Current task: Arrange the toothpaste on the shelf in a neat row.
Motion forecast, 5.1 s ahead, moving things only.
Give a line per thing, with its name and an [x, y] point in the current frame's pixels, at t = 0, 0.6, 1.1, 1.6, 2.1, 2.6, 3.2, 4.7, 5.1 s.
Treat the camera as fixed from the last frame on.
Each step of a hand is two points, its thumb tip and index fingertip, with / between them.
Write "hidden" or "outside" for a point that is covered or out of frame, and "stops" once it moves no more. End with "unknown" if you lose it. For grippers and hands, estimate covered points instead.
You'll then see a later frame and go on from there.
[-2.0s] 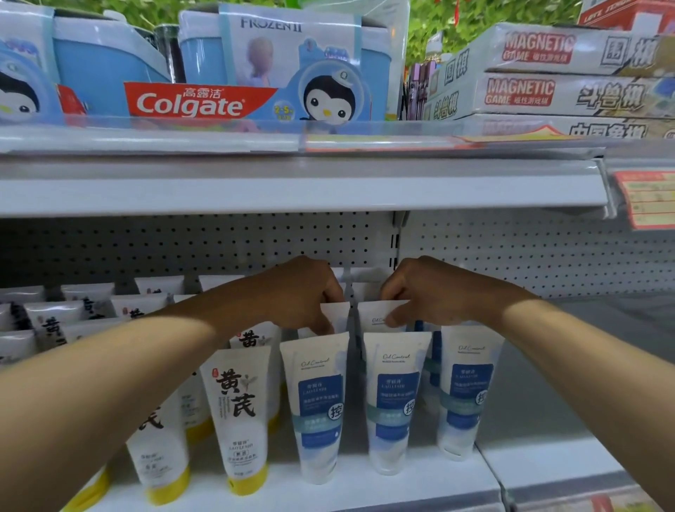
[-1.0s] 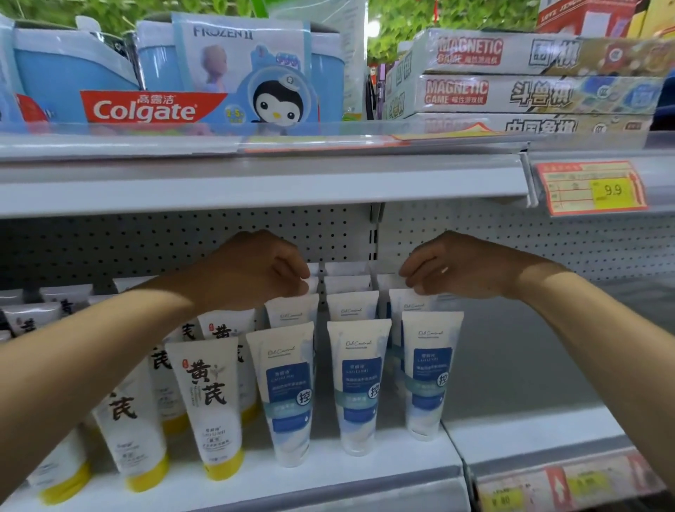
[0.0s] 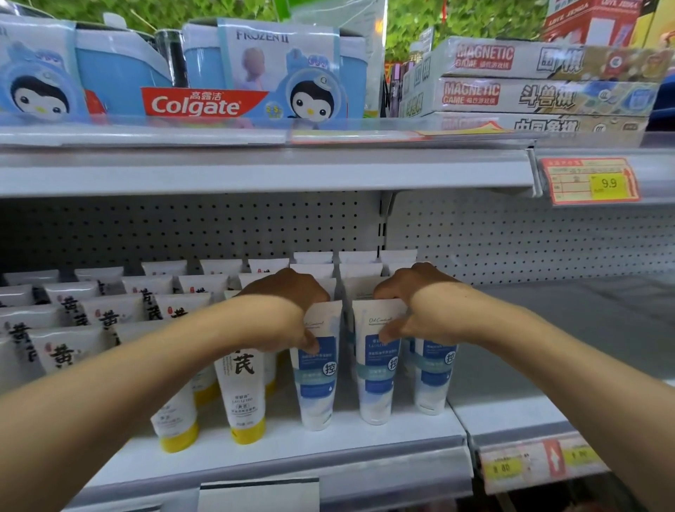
white and blue tube: [433, 366] [433, 366] [435, 354] [439, 355] [418, 365] stops
white tube with yellow cap: [174, 406] [174, 406] [174, 406] [174, 406] [174, 406] [174, 406] [167, 384] [172, 382] [172, 382]
left hand: [322, 344]/[325, 320] [337, 333]/[340, 297] [325, 322]/[330, 286] [327, 314]/[332, 278] [278, 283]/[283, 268] [171, 318]/[182, 280] [163, 366]/[178, 329] [184, 317]/[196, 307] [185, 322]/[199, 310]
right hand: [372, 334]/[371, 317] [421, 309]/[402, 266] [435, 327]/[424, 316] [438, 329]/[418, 299] [399, 305]/[377, 253] [271, 312]/[258, 264] [219, 347]/[223, 314] [239, 318]/[240, 312] [240, 316]/[242, 315]

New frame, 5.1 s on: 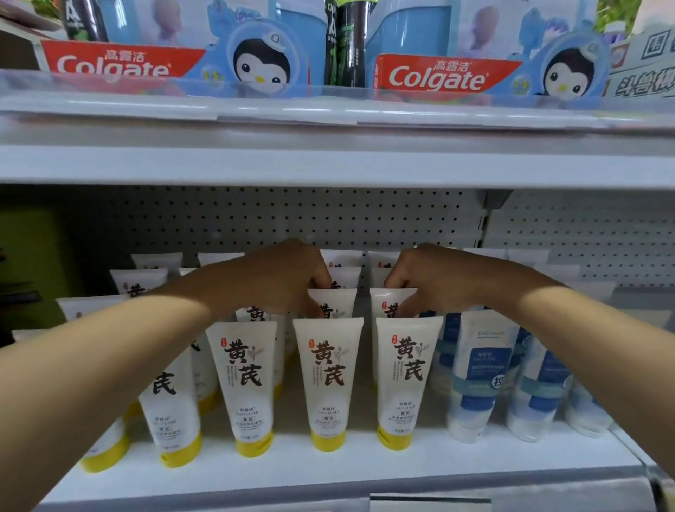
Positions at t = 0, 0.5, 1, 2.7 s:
white tube with yellow cap: [380, 278] [380, 278] [388, 279] [393, 283]
left hand: [329, 318]/[335, 305] [338, 250]/[332, 255] [334, 290]/[326, 284] [324, 245]/[326, 250]
right hand: [388, 315]/[385, 314] [414, 245]/[395, 253] [386, 293]/[381, 285] [404, 229]/[387, 229]

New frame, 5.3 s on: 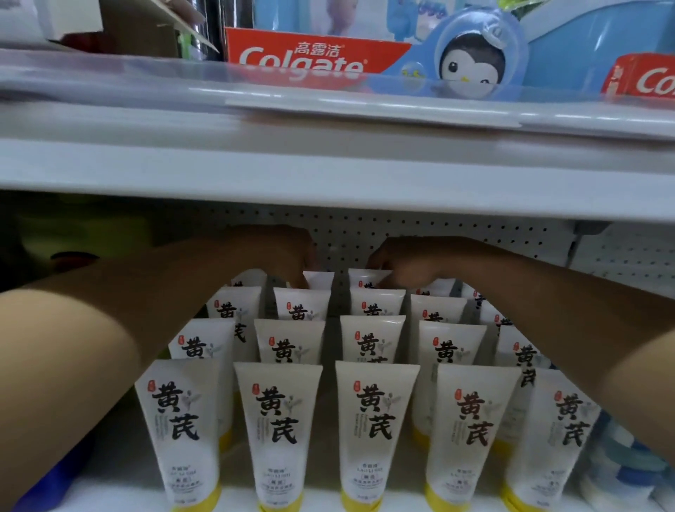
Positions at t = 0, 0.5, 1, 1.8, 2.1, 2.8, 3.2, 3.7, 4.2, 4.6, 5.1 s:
white tube with yellow cap: [289, 342] [289, 342] [289, 342] [289, 342] [293, 337] [300, 336] [302, 336] [288, 340] stops
white tube with yellow cap: [377, 302] [377, 302] [377, 302] [377, 302] [377, 302] [377, 302] [377, 302] [377, 302] [359, 306] [363, 306] [368, 308]
right hand: [367, 286]/[367, 280] [366, 289]/[367, 289] [365, 288]/[370, 293] [371, 303]/[358, 300] [365, 342]/[357, 336] [365, 346]/[363, 351] [410, 262]/[395, 285] [377, 301]/[368, 285] [362, 315]/[366, 314] [365, 316]/[361, 312] [383, 272]/[369, 273]

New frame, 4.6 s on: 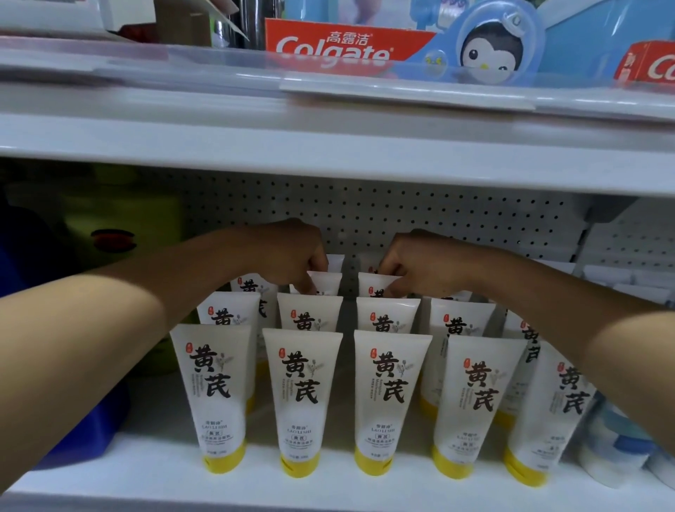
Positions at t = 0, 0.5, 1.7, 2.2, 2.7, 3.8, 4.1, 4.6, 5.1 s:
left hand: [318, 294]/[315, 288] [316, 291]/[321, 277] [323, 270]/[326, 264] [323, 271]/[323, 265] [333, 253]/[330, 250] [335, 284]/[340, 270] [338, 308]/[326, 300] [332, 326]/[324, 323] [333, 278]/[336, 273]
right hand: [378, 294]/[374, 291] [396, 253]/[383, 254] [374, 266]/[381, 272] [374, 262]/[363, 245] [380, 242]/[363, 232] [401, 244]/[386, 234] [403, 243]/[388, 230] [405, 245]/[391, 228] [415, 236]/[390, 235]

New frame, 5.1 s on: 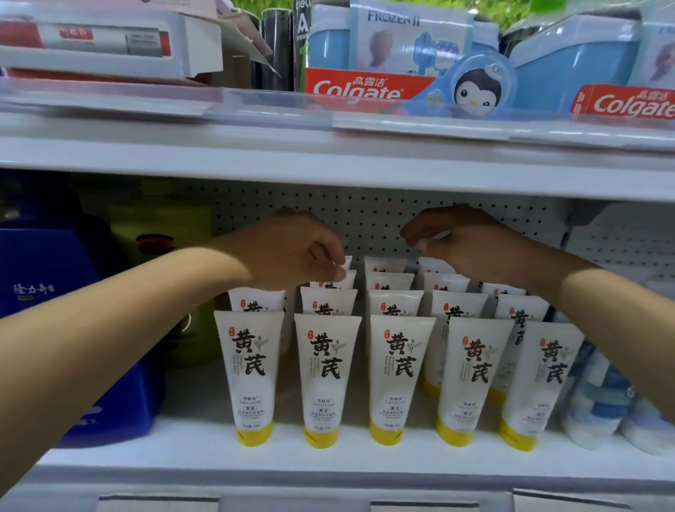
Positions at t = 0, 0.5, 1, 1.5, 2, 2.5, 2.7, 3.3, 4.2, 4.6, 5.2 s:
left hand: [350, 272]/[350, 269] [338, 295]/[340, 290] [355, 336]/[355, 310] [342, 360]/[336, 339] [347, 350]/[348, 323] [247, 308]/[256, 281] [232, 295]/[245, 273] [216, 271]/[233, 257] [241, 296]/[250, 290] [261, 343]/[272, 330] [260, 308]/[270, 298]
right hand: [417, 237]/[395, 237] [391, 353]/[379, 322] [401, 345]/[386, 324] [403, 351]/[390, 323] [401, 331]/[388, 277] [346, 294]/[327, 258] [328, 280]/[312, 256] [250, 301]/[250, 301] [261, 285]/[255, 285] [301, 248]/[289, 247] [308, 248]/[294, 244]

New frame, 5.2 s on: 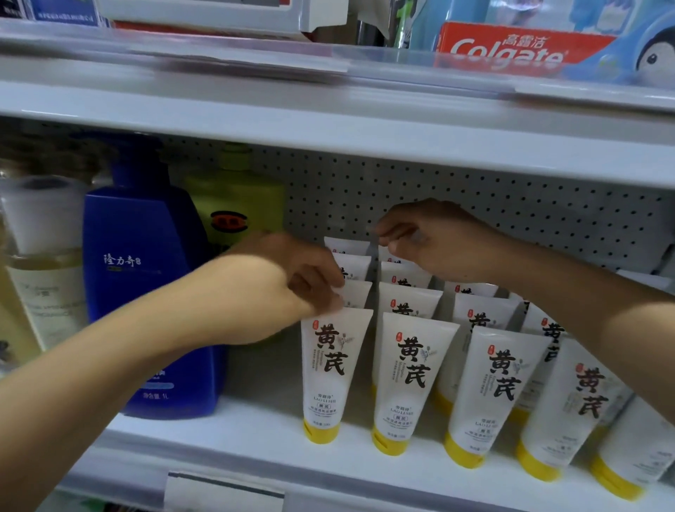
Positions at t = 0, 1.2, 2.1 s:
left hand: [344, 303]/[355, 293] [307, 243]/[329, 242] [309, 248]/[329, 246]
right hand: [388, 239]/[370, 233] [364, 216]/[347, 226] [347, 247]/[366, 255]

